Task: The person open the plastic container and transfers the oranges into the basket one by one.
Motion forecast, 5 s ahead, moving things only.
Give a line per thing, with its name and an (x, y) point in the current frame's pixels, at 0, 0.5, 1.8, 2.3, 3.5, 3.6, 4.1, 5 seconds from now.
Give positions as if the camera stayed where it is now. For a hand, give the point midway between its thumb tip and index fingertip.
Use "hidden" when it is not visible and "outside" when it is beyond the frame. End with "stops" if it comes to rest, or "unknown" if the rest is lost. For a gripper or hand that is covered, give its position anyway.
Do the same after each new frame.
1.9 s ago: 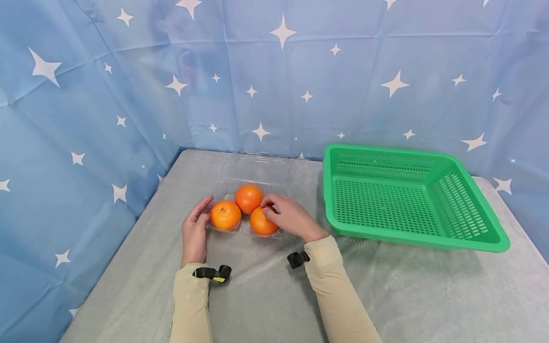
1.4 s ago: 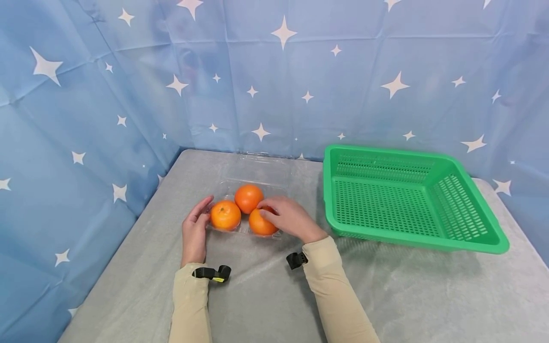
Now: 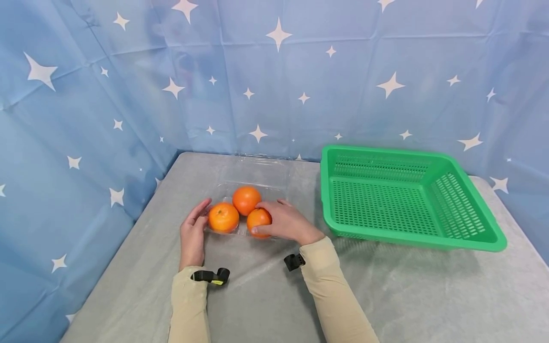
orange: (261, 223) (260, 222) (260, 220) (261, 218) (263, 211) (263, 210) (264, 207) (264, 205)
right hand: (261, 221) (262, 223) (261, 217) (262, 215) (263, 208) (263, 207) stops

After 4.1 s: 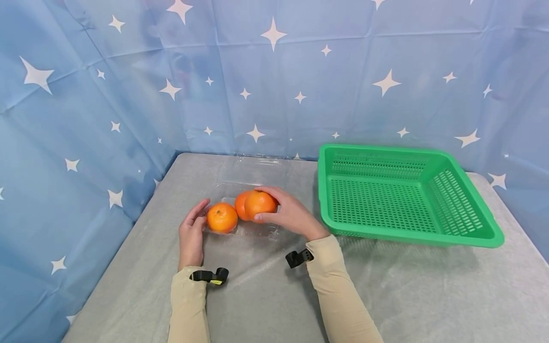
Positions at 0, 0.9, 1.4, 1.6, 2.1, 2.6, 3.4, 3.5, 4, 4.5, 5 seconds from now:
orange: (261, 207) (261, 205) (261, 205) (261, 204) (260, 203) (260, 202) (261, 201) (261, 201) (262, 200) (263, 199) (268, 196)
right hand: (261, 203) (263, 204) (262, 204) (262, 204) (262, 201) (262, 200) (262, 200) (262, 200) (263, 198) (264, 197) (270, 194)

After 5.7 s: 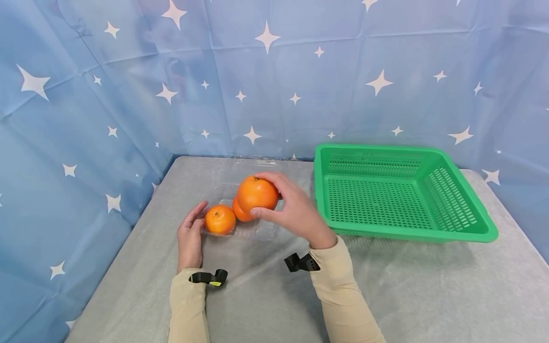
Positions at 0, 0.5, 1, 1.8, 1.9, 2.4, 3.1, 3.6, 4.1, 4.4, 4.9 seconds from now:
orange: (258, 195) (254, 202) (259, 206) (282, 199) (286, 198) (298, 191) (305, 183) (312, 179) (322, 172) (327, 170) (334, 165)
right hand: (259, 194) (254, 201) (259, 207) (286, 202) (289, 201) (299, 193) (306, 184) (313, 180) (324, 172) (329, 171) (335, 167)

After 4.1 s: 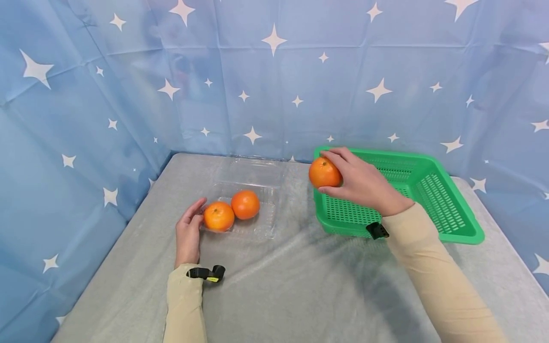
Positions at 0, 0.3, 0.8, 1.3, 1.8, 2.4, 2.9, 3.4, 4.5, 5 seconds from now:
orange: (325, 173) (330, 171) (336, 167) (343, 166) (345, 167) (346, 166) (343, 166) (338, 172) (338, 176) (340, 177)
right hand: (327, 173) (332, 172) (337, 169) (344, 166) (347, 168) (348, 166) (346, 166) (341, 170) (342, 174) (344, 174)

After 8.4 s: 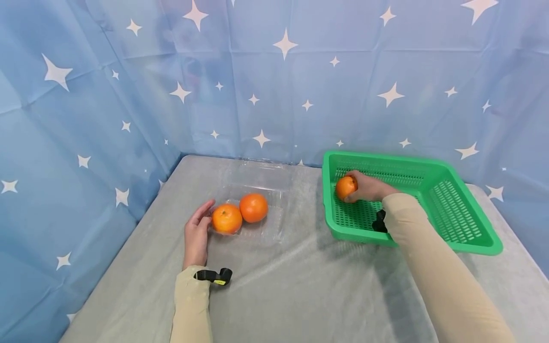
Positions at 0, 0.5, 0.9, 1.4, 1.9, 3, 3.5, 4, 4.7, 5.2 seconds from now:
right hand: (353, 188) (354, 188) (352, 186) (353, 184) (359, 180) (356, 165) (350, 164) (343, 166) (331, 171) (315, 179)

